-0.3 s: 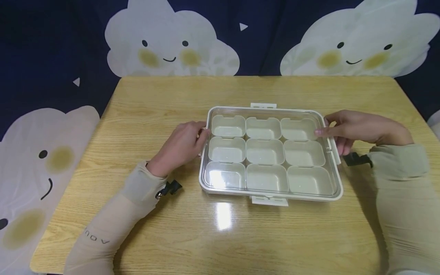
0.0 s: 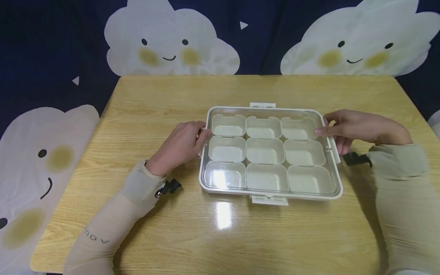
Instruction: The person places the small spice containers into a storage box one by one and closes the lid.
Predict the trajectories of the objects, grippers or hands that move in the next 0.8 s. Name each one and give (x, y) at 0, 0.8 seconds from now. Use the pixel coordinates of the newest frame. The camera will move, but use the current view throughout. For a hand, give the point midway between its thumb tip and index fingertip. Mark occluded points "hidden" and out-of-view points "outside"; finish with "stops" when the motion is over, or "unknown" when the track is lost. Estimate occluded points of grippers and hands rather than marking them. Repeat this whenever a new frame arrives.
clear lid with white rim and latches: (269, 150) (260, 143)
clear storage box with nine small containers: (267, 154) (260, 147)
left hand: (210, 134) (205, 126)
right hand: (320, 132) (313, 126)

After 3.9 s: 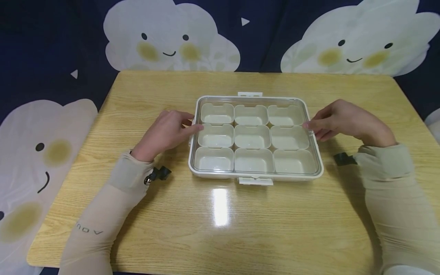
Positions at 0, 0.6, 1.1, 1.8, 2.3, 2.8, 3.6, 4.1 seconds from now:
left hand: (203, 126) (202, 125) (202, 124) (202, 124) (203, 123) (202, 123) (225, 100) (244, 102)
right hand: (308, 127) (308, 128) (309, 129) (309, 130) (308, 128) (310, 127) (289, 129) (265, 167)

